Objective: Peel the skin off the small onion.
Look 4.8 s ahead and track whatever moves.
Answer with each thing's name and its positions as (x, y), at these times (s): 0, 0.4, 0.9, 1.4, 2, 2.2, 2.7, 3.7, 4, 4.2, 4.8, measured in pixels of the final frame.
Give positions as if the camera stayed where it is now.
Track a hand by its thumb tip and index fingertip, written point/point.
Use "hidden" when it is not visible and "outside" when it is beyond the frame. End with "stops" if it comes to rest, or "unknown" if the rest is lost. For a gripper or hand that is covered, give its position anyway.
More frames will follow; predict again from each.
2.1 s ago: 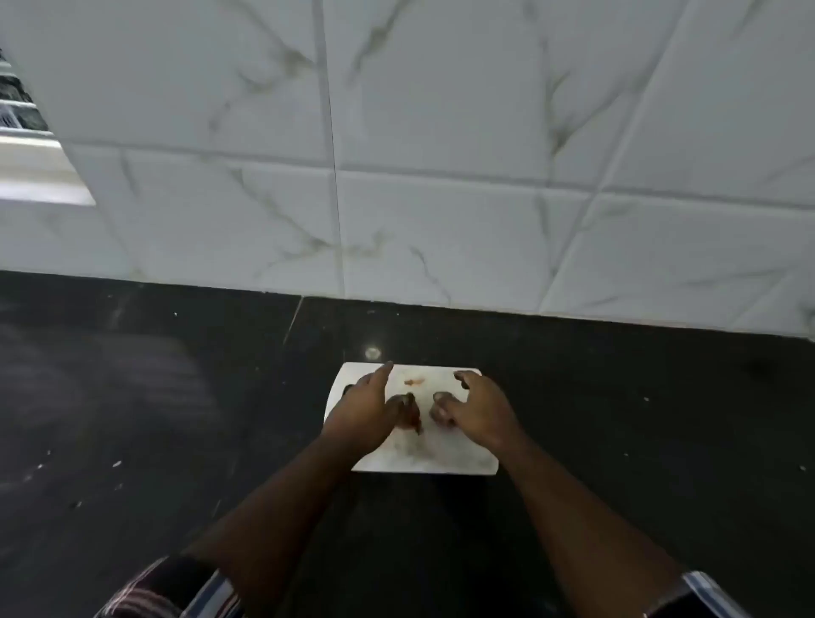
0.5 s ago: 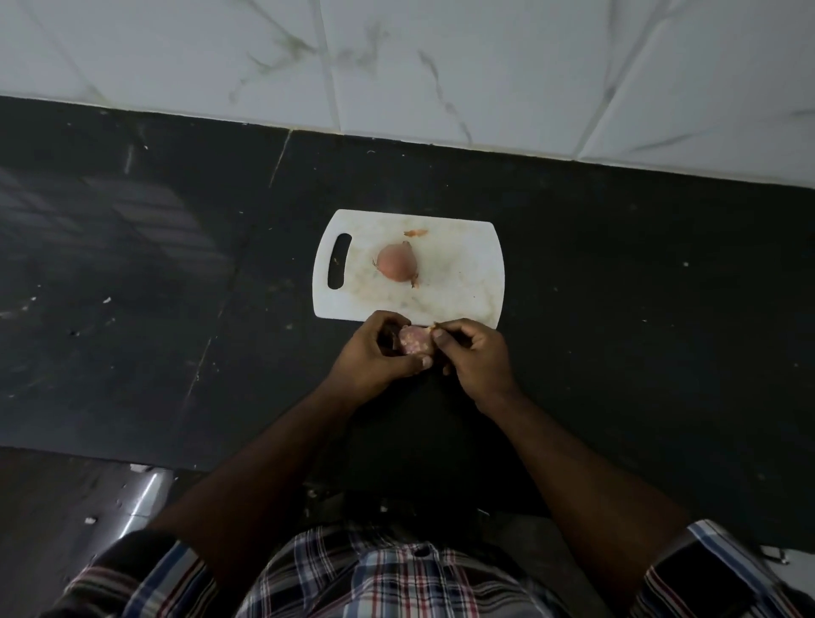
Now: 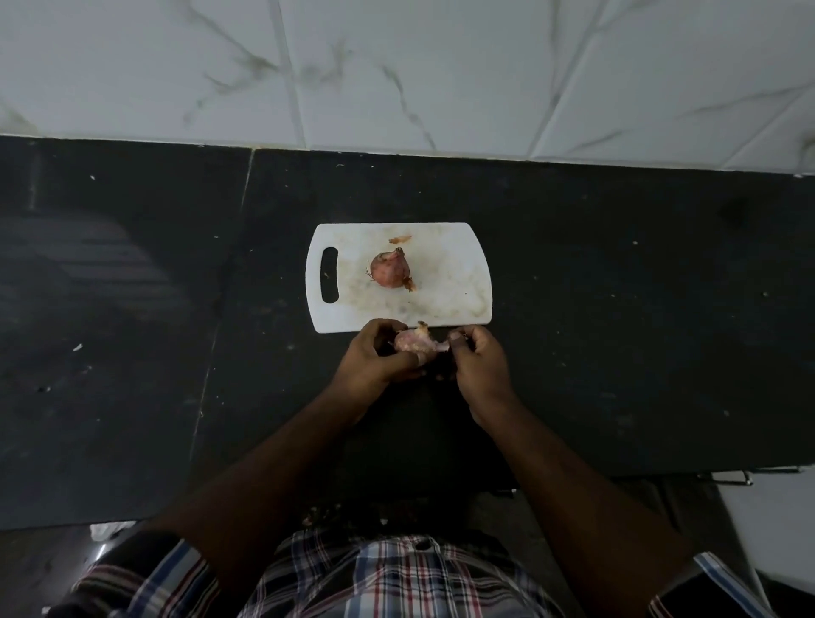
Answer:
small pale pink onion: (414, 344) (408, 343) (416, 359) (418, 359) (417, 359) (417, 360) (418, 360) (422, 343) (411, 337) (410, 338) (424, 340)
left hand: (423, 360)/(408, 335) (400, 350)/(407, 328) (419, 373)/(417, 341) (419, 372)/(416, 341) (416, 368)/(412, 342) (420, 371)/(416, 348) (409, 368)/(416, 344) (412, 350)/(413, 328) (406, 341)/(403, 322) (405, 343)/(401, 322) (418, 339)/(423, 329)
right hand: (455, 333)/(445, 336) (447, 353)/(446, 332) (434, 351)/(428, 343) (439, 352)/(436, 351) (450, 356)/(444, 335) (420, 359)/(419, 338) (450, 346)/(440, 331) (453, 339)/(449, 344) (451, 351)/(447, 357) (453, 368)/(446, 362) (436, 349)/(444, 331)

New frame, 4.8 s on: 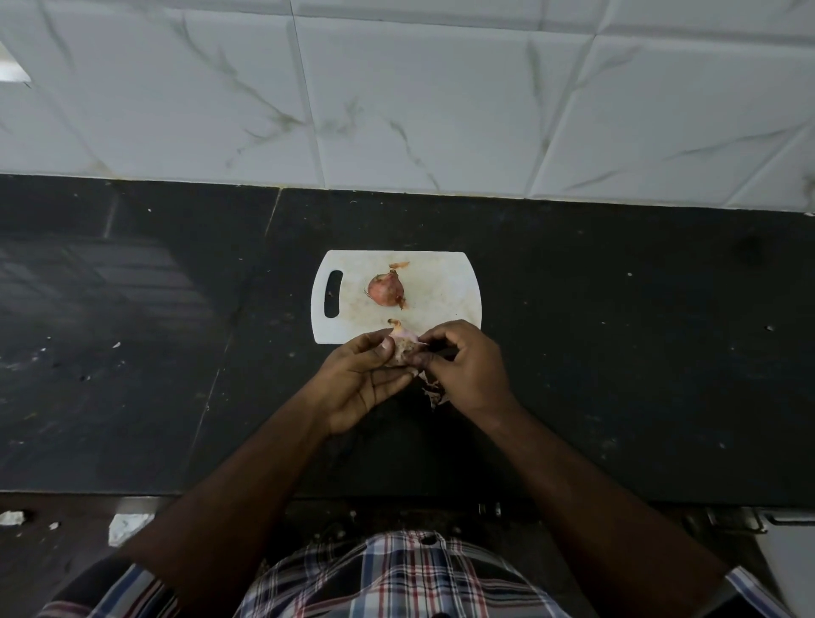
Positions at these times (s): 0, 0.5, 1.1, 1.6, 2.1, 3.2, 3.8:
right hand: (412, 355)/(422, 340) (414, 346)/(416, 348) (420, 348)/(421, 352) (423, 346)/(422, 342) (436, 344)/(434, 342) (413, 360)/(433, 333) (414, 367)/(431, 342)

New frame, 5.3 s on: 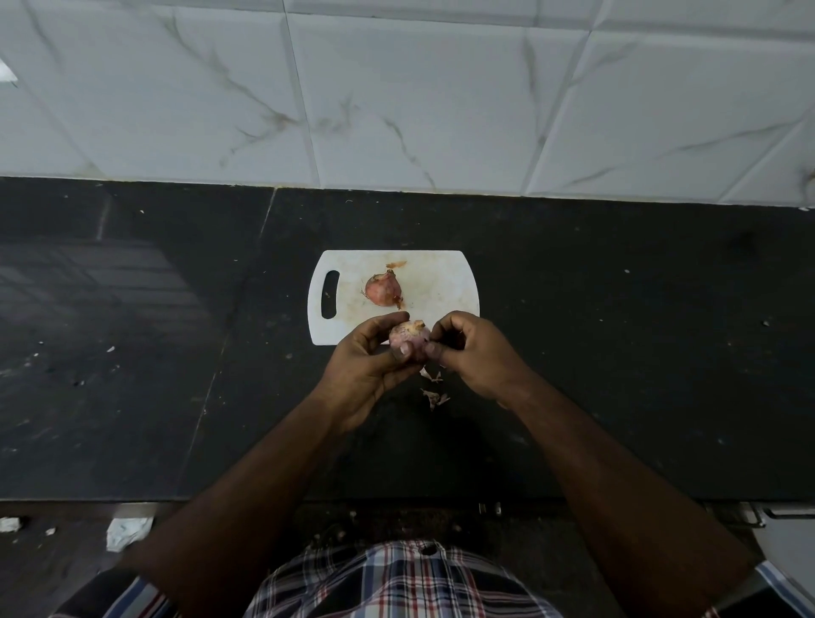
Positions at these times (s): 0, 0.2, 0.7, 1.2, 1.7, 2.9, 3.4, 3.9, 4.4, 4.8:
left hand: (411, 349)/(410, 320) (412, 348)/(410, 320) (395, 339)/(396, 319) (385, 337)/(390, 317) (397, 357)/(401, 326) (409, 361)/(414, 327) (412, 357)/(409, 324) (403, 356)/(407, 331) (405, 366)/(412, 334) (410, 372)/(415, 329)
right hand: (422, 348)/(432, 342) (425, 339)/(428, 334) (425, 357)/(424, 356) (431, 356)/(428, 335) (418, 359)/(413, 334) (429, 359)/(423, 338) (424, 344)/(426, 328) (414, 346)/(414, 319) (417, 343)/(409, 320) (433, 338)/(422, 328)

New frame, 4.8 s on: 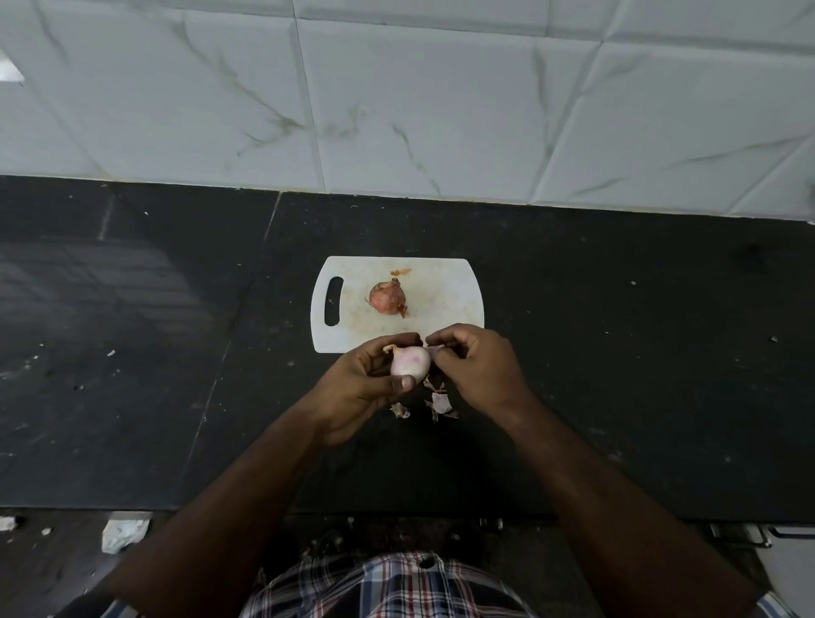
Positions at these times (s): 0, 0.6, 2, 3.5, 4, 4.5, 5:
small pale pink onion: (410, 363) (405, 366) (404, 374) (394, 359) (403, 359) (392, 364) (401, 367)
left hand: (414, 385)/(419, 341) (411, 378)/(411, 345) (410, 395)/(411, 360) (389, 355)/(400, 346) (398, 349)/(405, 353) (385, 347)/(402, 356) (400, 351)/(414, 360)
right hand: (438, 350)/(427, 340) (433, 349)/(427, 338) (411, 371)/(411, 356) (400, 372)/(408, 331) (426, 346)/(417, 347) (437, 373)/(421, 361) (426, 370)/(428, 376)

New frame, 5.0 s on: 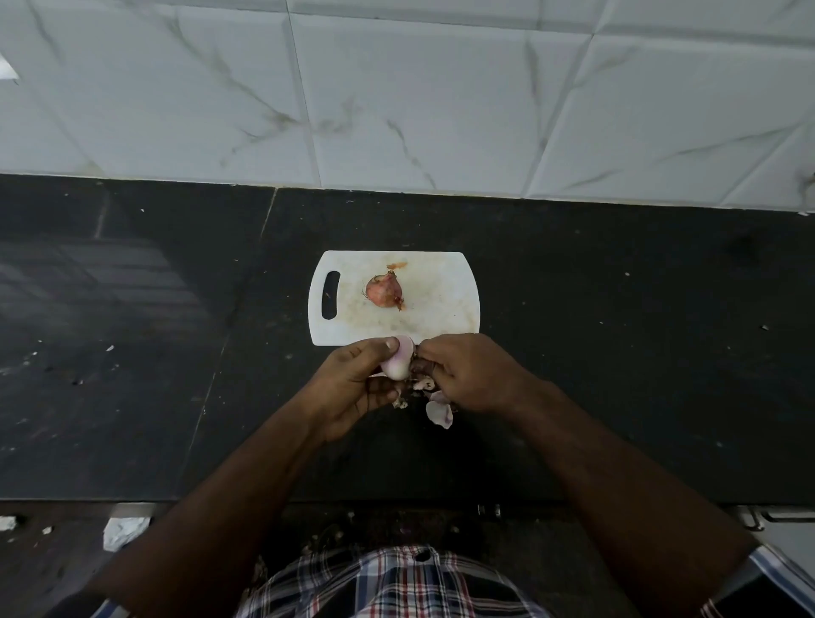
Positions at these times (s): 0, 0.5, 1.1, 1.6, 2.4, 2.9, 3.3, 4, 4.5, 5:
small pale pink onion: (397, 357) (383, 361) (403, 348) (399, 344) (395, 348) (383, 339) (397, 341) stops
left hand: (396, 341)/(410, 350) (380, 346)/(390, 347) (398, 336)/(411, 336) (390, 330)/(409, 334) (386, 341)/(402, 330) (374, 334)/(388, 325) (389, 335)/(401, 326) (412, 353)/(403, 311) (404, 368)/(399, 318) (405, 367)/(397, 317)
right hand: (422, 359)/(424, 366) (430, 382)/(419, 376) (427, 329)/(418, 336) (414, 337)/(416, 331) (407, 342)/(406, 334) (426, 338)/(424, 344) (421, 337)/(419, 337) (415, 322)/(416, 302) (395, 334)/(397, 314) (405, 332)/(403, 320)

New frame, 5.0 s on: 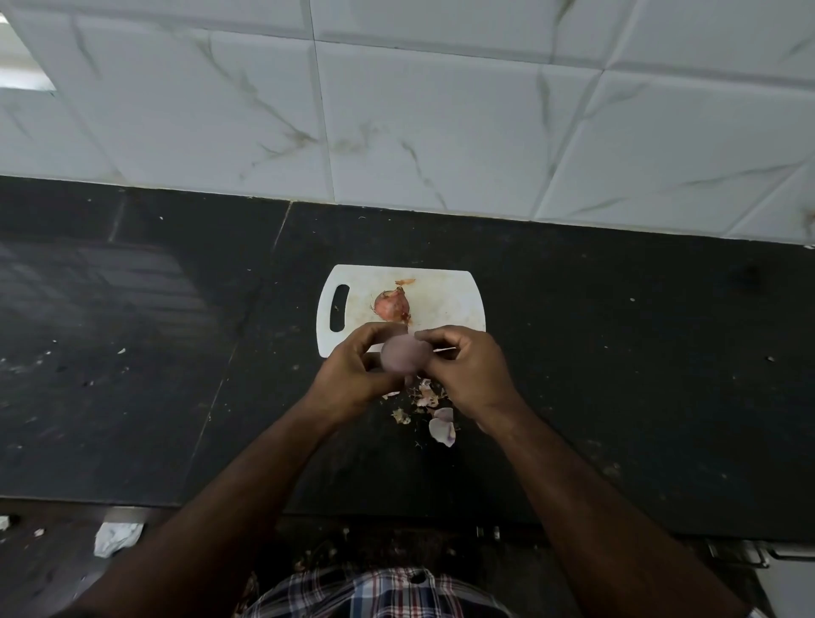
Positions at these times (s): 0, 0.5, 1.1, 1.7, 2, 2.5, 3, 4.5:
small pale pink onion: (405, 354) (397, 353) (385, 350) (394, 349) (389, 337) (406, 357) (402, 349) (373, 356)
left hand: (412, 383)/(405, 333) (405, 386)/(402, 333) (391, 366)/(392, 336) (396, 366)/(398, 334) (404, 358)/(386, 316) (421, 384)/(408, 330) (417, 377)/(405, 330) (389, 379)/(385, 342)
right hand: (413, 348)/(412, 337) (419, 348)/(425, 334) (426, 369)/(426, 346) (414, 350)/(413, 346) (424, 351)/(417, 358) (420, 344)/(416, 338) (429, 347)/(421, 349) (424, 372)/(417, 336)

